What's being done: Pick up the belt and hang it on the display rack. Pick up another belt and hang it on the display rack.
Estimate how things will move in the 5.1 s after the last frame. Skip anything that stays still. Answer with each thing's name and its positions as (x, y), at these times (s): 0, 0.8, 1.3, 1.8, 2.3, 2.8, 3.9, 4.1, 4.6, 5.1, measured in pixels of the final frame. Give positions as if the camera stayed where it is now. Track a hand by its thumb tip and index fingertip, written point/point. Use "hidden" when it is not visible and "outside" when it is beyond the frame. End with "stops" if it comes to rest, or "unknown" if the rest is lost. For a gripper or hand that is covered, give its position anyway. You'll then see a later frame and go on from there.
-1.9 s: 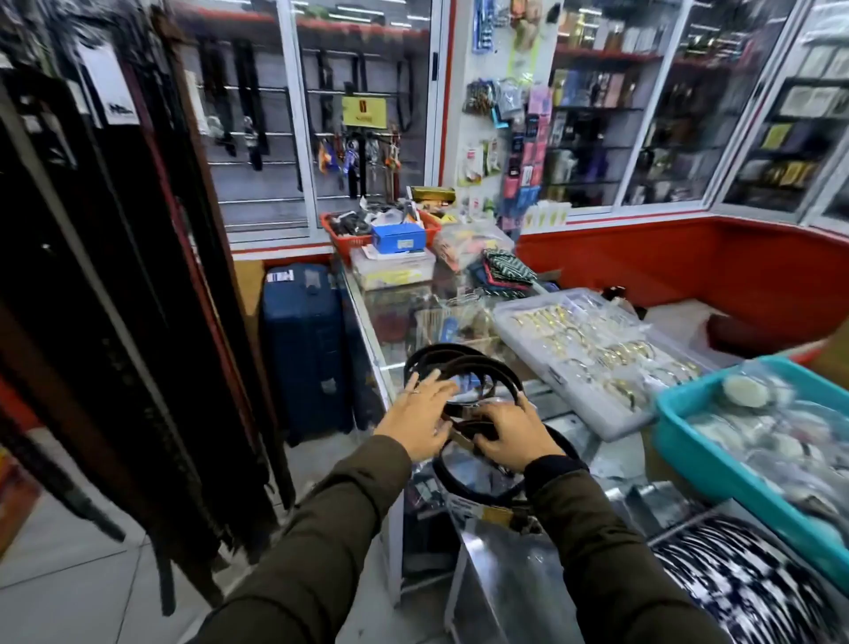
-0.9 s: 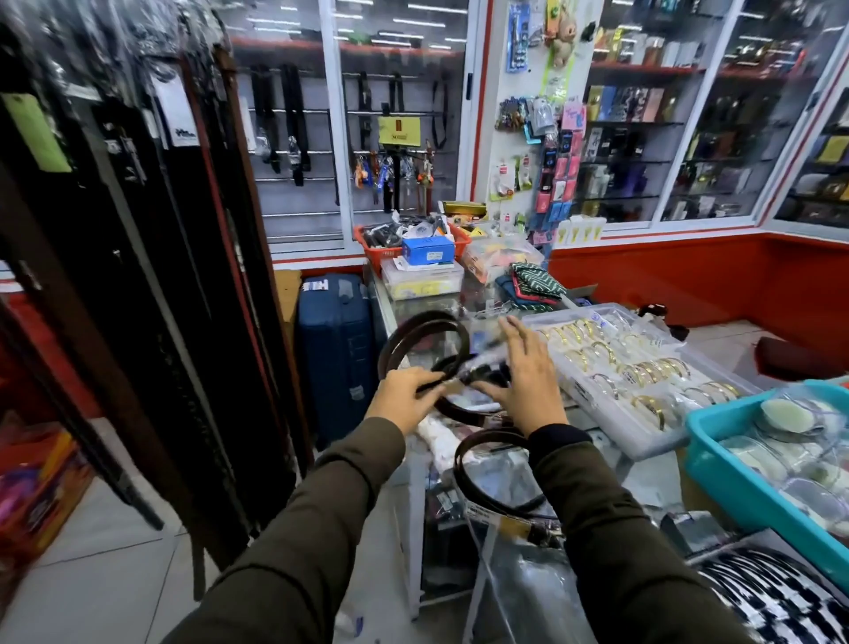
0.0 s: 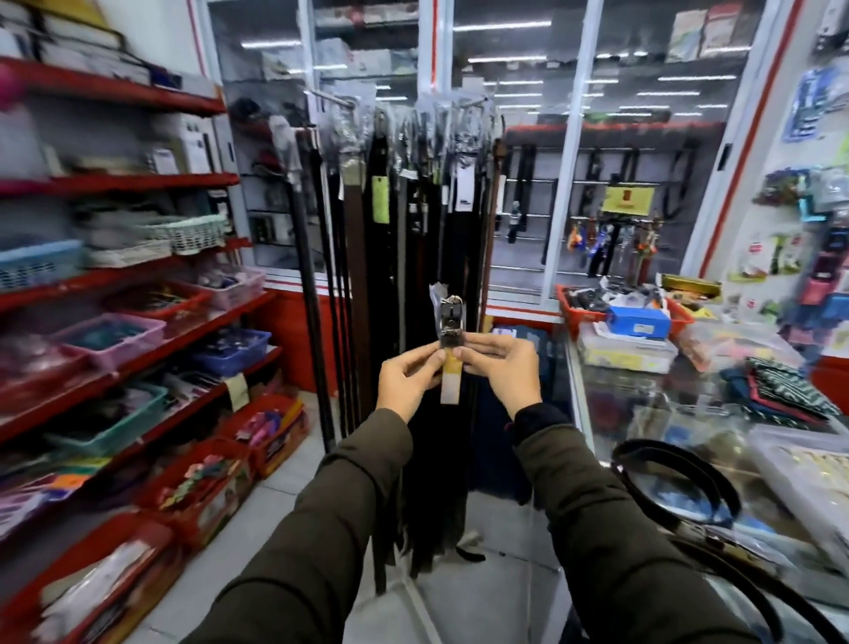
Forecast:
dark brown belt with yellow tag: (443, 428) (341, 305) (328, 289) (343, 301) (350, 320) stops
dark belt with yellow barcode tag: (743, 587) (743, 587) (743, 587) (743, 587) (743, 587) (743, 587) (746, 607) (769, 589) (592, 416) (479, 446)
left hand: (440, 358)/(440, 348) (315, 145)/(317, 151) (304, 117)/(309, 128) (325, 148)/(330, 152) (391, 267)/(379, 233) (551, 410)/(551, 376) outside (776, 633)/(777, 612) (608, 424)/(610, 394) (508, 331)/(508, 321)
right hand: (456, 355)/(462, 341) (332, 157)/(339, 146) (322, 121)/(328, 120) (354, 148)/(351, 144) (431, 265)/(448, 234) (586, 425)/(612, 401) outside outside (629, 425)/(642, 423) (534, 338)/(538, 328)

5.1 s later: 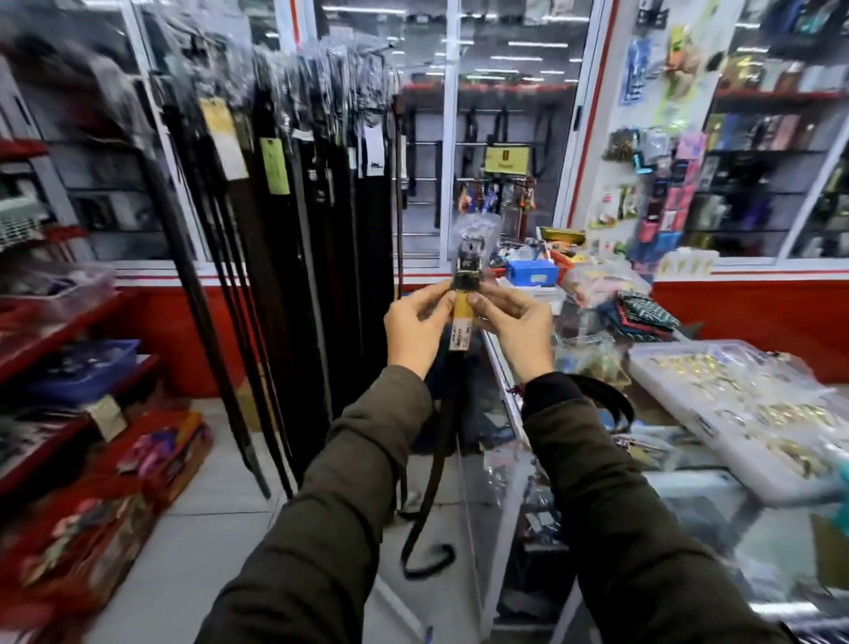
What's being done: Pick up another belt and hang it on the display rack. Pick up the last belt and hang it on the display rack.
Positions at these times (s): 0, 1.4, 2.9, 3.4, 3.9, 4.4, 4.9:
dark belt with yellow barcode tag: (448, 418) (222, 258) (256, 230) stops
black belt with silver buckle: (600, 404) (600, 404) (600, 404) (583, 397) (571, 396) (513, 376) (447, 345)
left hand: (449, 298)/(445, 287) (169, 73)/(173, 79) (443, 345)/(435, 306) (585, 423)/(593, 408) (594, 419)/(597, 417) (513, 361)/(512, 351) (437, 259)/(435, 259)
right hand: (474, 301)/(475, 290) (199, 88)/(204, 81) (473, 343)/(495, 314) (615, 454)/(608, 450) (609, 432)/(608, 435) (529, 352)/(534, 348) (454, 258)/(457, 243)

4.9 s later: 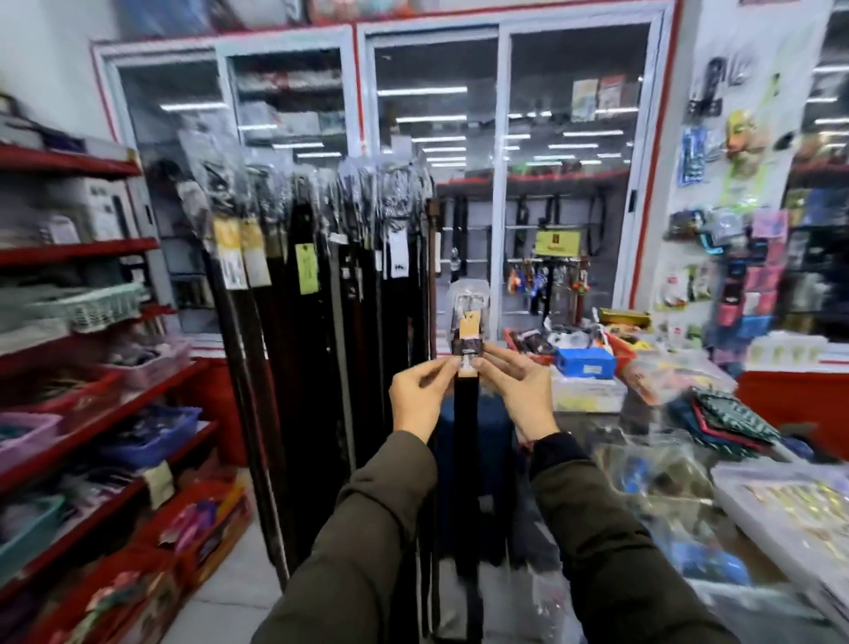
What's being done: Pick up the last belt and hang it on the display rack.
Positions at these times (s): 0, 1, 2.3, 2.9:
black belt with silver buckle: (467, 465) (428, 355) (404, 299) (404, 299)
left hand: (457, 366)/(456, 365) (412, 227)/(410, 234) (228, 224)/(193, 162) (252, 248)/(235, 196)
right hand: (475, 366)/(480, 349) (432, 231)/(435, 220) (306, 230)/(326, 179) (268, 242)/(271, 193)

